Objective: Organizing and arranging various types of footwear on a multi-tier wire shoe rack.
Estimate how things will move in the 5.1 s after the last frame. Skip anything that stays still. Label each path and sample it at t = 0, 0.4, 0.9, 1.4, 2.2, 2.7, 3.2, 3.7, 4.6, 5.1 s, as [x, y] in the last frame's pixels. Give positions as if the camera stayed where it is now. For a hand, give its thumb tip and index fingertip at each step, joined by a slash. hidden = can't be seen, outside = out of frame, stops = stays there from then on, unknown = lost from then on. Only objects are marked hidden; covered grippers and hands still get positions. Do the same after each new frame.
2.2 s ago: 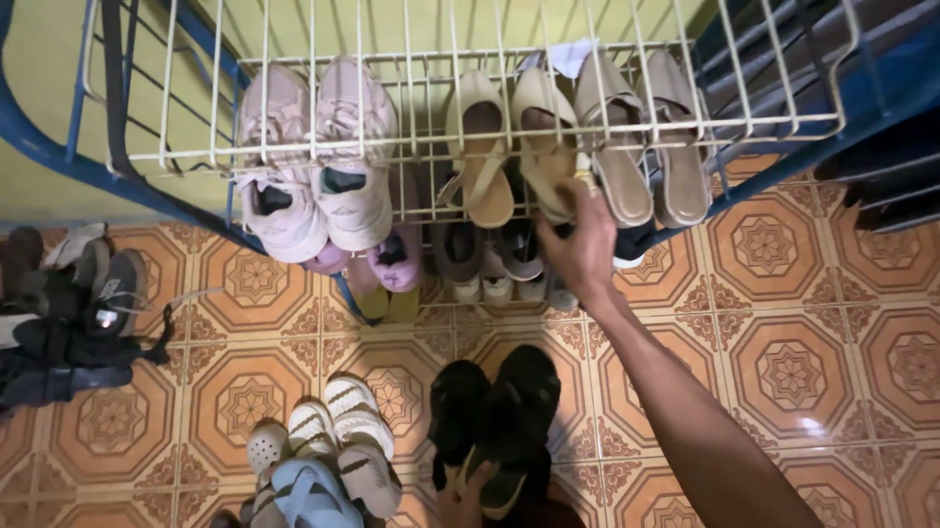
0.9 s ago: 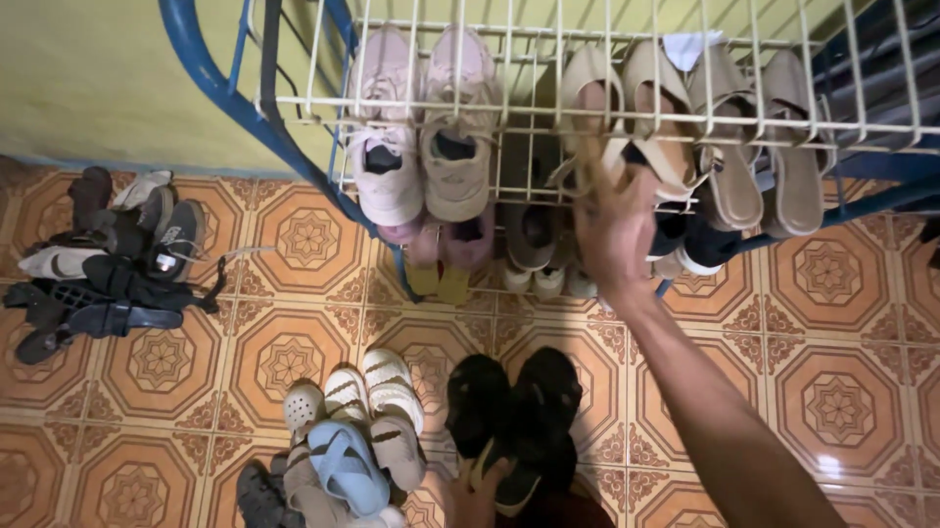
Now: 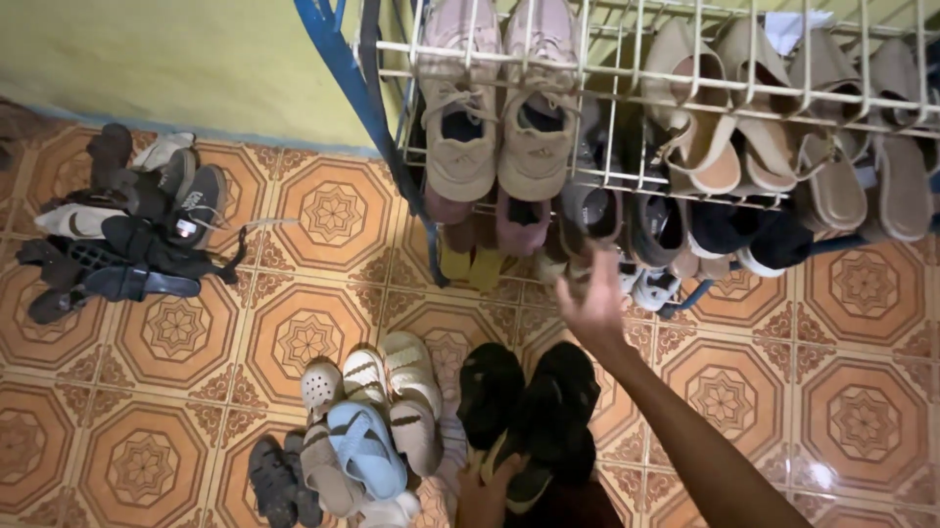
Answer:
pair of black strap sandals: [529, 414] [526, 414] [519, 388] [493, 360] [500, 363] [518, 374] [531, 379] [546, 383] [538, 390] [537, 390]
purple shoe: [523, 221] [511, 221] [497, 220] [513, 212] stops
left hand: [516, 462]/[491, 452] [510, 467]/[490, 456] [504, 438]/[468, 430] [478, 410]/[457, 406] [483, 412]/[463, 408] [495, 432]/[486, 416] [510, 444]/[511, 424] [529, 427]/[504, 419] [521, 436]/[506, 426] [528, 438]/[510, 431]
right hand: [563, 275]/[588, 240] [509, 241]/[528, 209] [502, 217]/[519, 187] [566, 241]/[594, 211] [584, 241]/[609, 241] [702, 263]/[731, 242] [699, 261]/[726, 256] [674, 259]/[698, 228] [606, 258]/[621, 244] [607, 390]/[626, 382]

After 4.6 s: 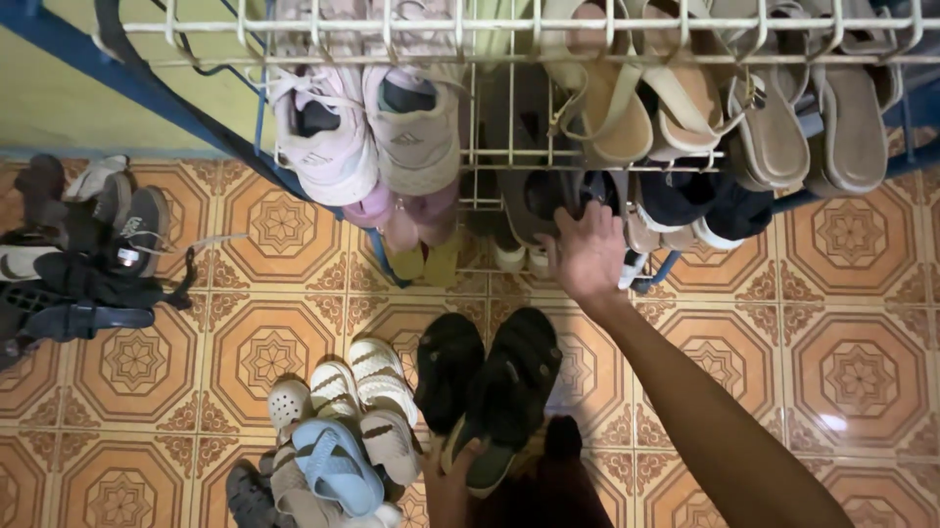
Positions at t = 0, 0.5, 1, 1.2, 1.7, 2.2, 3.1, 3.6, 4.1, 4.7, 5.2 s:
pair of black strap sandals: [491, 386] [489, 386] [498, 394] [499, 398] [488, 423] [480, 442] [457, 453] [449, 460] [477, 458] [480, 431] [511, 398]
pair of gray slip-on shoes: [566, 194] [549, 185] stops
left hand: [473, 440]/[460, 428] [479, 441]/[464, 433] [491, 455]/[477, 445] [492, 459]/[472, 453] [483, 476]/[455, 487] [433, 491]/[444, 481] [418, 513]/[430, 487] [408, 522]/[410, 504] [424, 519]/[426, 503] [423, 512]/[415, 482] [437, 500]/[386, 484]
right hand: [542, 236]/[557, 217] [556, 384]/[580, 370] [502, 445]/[507, 426] [514, 449]/[508, 438] [501, 472]/[491, 463] [487, 492]/[481, 481] [471, 508]/[469, 486] [495, 506]/[486, 490] [520, 507]/[504, 503] [511, 499]/[505, 468] [598, 479]/[566, 448]

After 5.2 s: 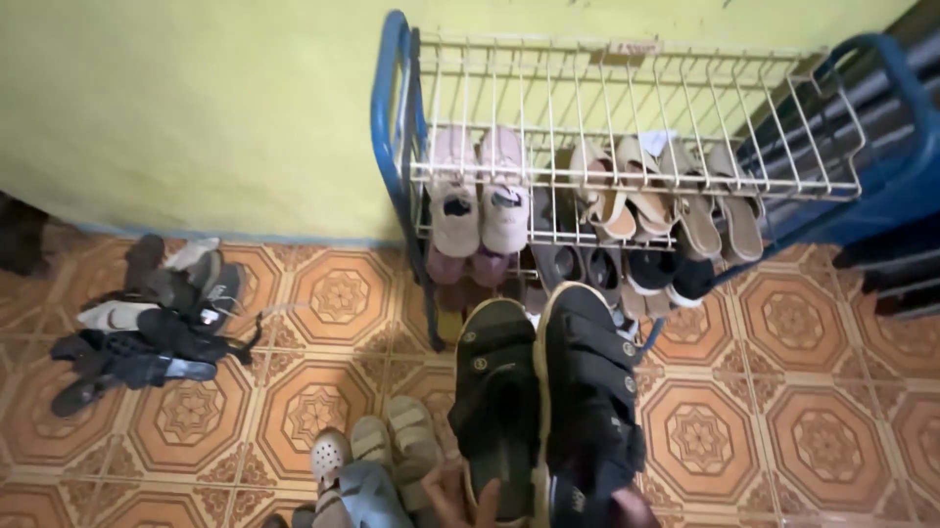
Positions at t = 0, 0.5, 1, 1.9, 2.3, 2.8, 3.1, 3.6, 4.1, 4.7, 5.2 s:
pair of black strap sandals: [546, 403] [553, 408] [555, 408] [521, 413] [506, 417] [494, 404] [474, 377] [421, 383] [416, 381] [415, 364] [488, 284]
pair of pale pink sneakers: [479, 191] [479, 191] [479, 191] [479, 191] [479, 191] [479, 191] [479, 191] [479, 191] [465, 181] [547, 308] [589, 364]
left hand: [490, 478]/[450, 464] [518, 462]/[481, 441] [536, 482]/[518, 449] [483, 467]/[488, 458] [486, 495]/[481, 477] [497, 463]/[483, 462] [475, 445]/[461, 442] [423, 460]/[414, 451] [417, 460]/[414, 451] [411, 455]/[404, 442] [473, 365]/[462, 349]
right hand: [615, 473]/[588, 452] [593, 461]/[574, 462] [593, 461]/[576, 457] [554, 463]/[536, 458] [531, 456]/[519, 448] [524, 452]/[521, 436] [510, 428]/[507, 411] [459, 240]/[458, 179] [454, 228]/[451, 188] [551, 378]/[552, 352] [587, 431]/[594, 390]

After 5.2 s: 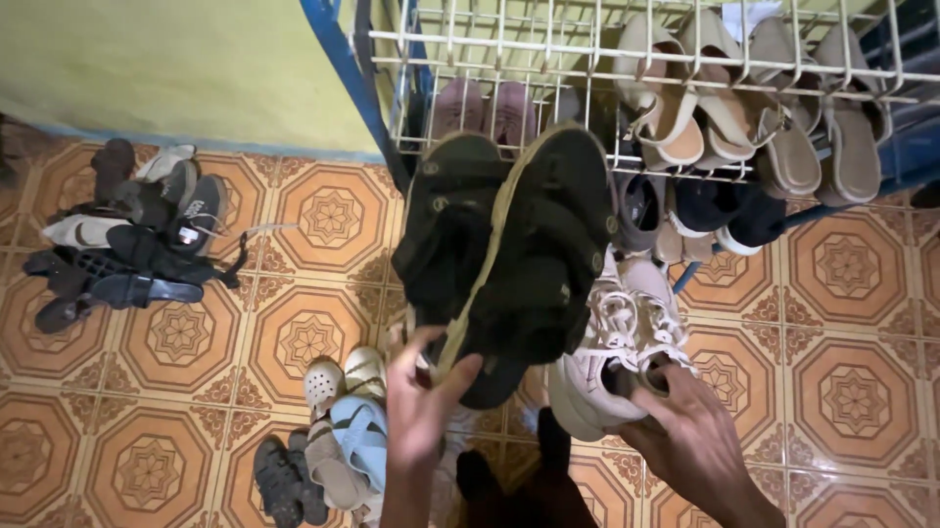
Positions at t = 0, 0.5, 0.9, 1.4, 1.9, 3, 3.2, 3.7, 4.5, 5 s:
pair of black strap sandals: [499, 257] [494, 163] [489, 111] [503, 127] [514, 133] [500, 108] [487, 93] [495, 95] stops
pair of pale pink sneakers: [617, 349] [617, 336] [616, 330] [615, 336] [623, 349] [650, 297] [652, 297] [667, 312] [797, 322] [910, 324]
left hand: [478, 360]/[465, 337] [477, 257]/[466, 241] [474, 190]/[453, 182] [494, 202]/[444, 198] [499, 214]/[499, 204] [466, 155]/[479, 136] [481, 158]/[452, 137] [520, 172]/[513, 161] [643, 273]/[625, 260] [775, 167]/[703, 170]
right hand: [610, 430]/[622, 383] [625, 425]/[636, 369] [623, 415]/[630, 362] [621, 420]/[628, 366] [631, 428]/[635, 371] [650, 395]/[667, 365] [652, 400]/[671, 370] [666, 413]/[692, 396] [776, 440]/[802, 405] [918, 448]/outside

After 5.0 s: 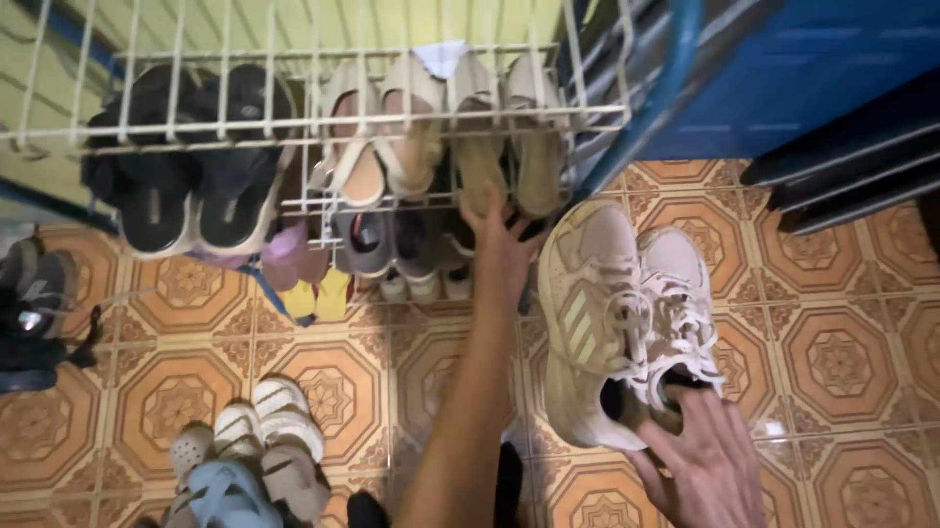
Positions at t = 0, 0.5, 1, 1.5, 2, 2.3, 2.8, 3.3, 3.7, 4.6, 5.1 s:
pair of pale pink sneakers: [629, 326] [633, 330] [644, 339] [651, 341] [655, 350] [650, 354] [654, 360] [550, 268] [509, 166] [495, 153] [493, 147]
pair of beige pointed mules: [504, 139] [500, 143] [501, 147] [495, 145] [497, 150] [504, 162] [486, 261] [424, 365] [384, 415] stops
left hand: [487, 196]/[463, 199] [520, 194]/[463, 193] [500, 190]/[466, 190] [492, 187]/[455, 190] [498, 185]/[455, 192] [495, 203]/[459, 202] [462, 328]/[448, 304] [408, 433]/[382, 416] [375, 483]/[363, 467] [364, 483]/[352, 463] [368, 481]/[356, 461]
right hand: [631, 449]/[641, 419] [652, 449]/[649, 414] [663, 460]/[664, 424] [668, 461]/[676, 434] [674, 471]/[672, 439] [676, 475]/[673, 441] [685, 487]/[681, 450] [583, 381]/[590, 357] [524, 266]/[540, 238] [511, 227]/[503, 217] [501, 214]/[497, 209]

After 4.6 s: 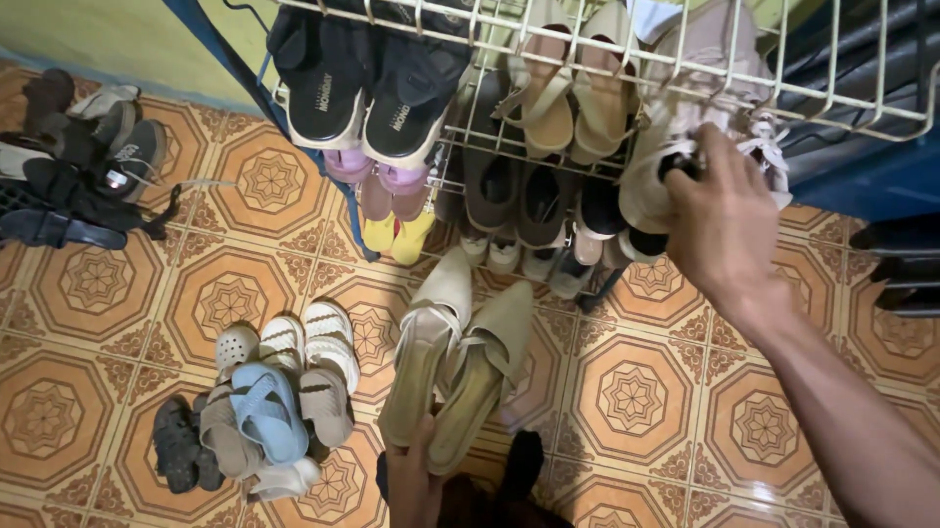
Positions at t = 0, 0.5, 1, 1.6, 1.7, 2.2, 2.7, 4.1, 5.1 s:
pair of pale pink sneakers: [702, 120] [700, 114] [694, 115] [692, 107] [698, 107] [721, 136] stops
pair of beige pointed mules: [455, 359] [459, 360] [471, 349] [480, 349] [484, 348] [476, 343] [458, 344] [437, 356] [440, 349]
left hand: [428, 421]/[413, 398] [429, 421]/[416, 398] [440, 412]/[421, 389] [451, 408]/[435, 385] [452, 408]/[439, 387] [449, 407]/[434, 389] [429, 405]/[415, 387] [403, 423]/[391, 393] [416, 407]/[407, 374]
right hand: [683, 208]/[679, 195] [675, 191]/[671, 184] [660, 199]/[668, 166] [684, 172]/[666, 154] [679, 168]/[668, 146] [589, 343]/[612, 334] [452, 420]/[465, 399] [444, 427]/[447, 405] [455, 411]/[457, 394]

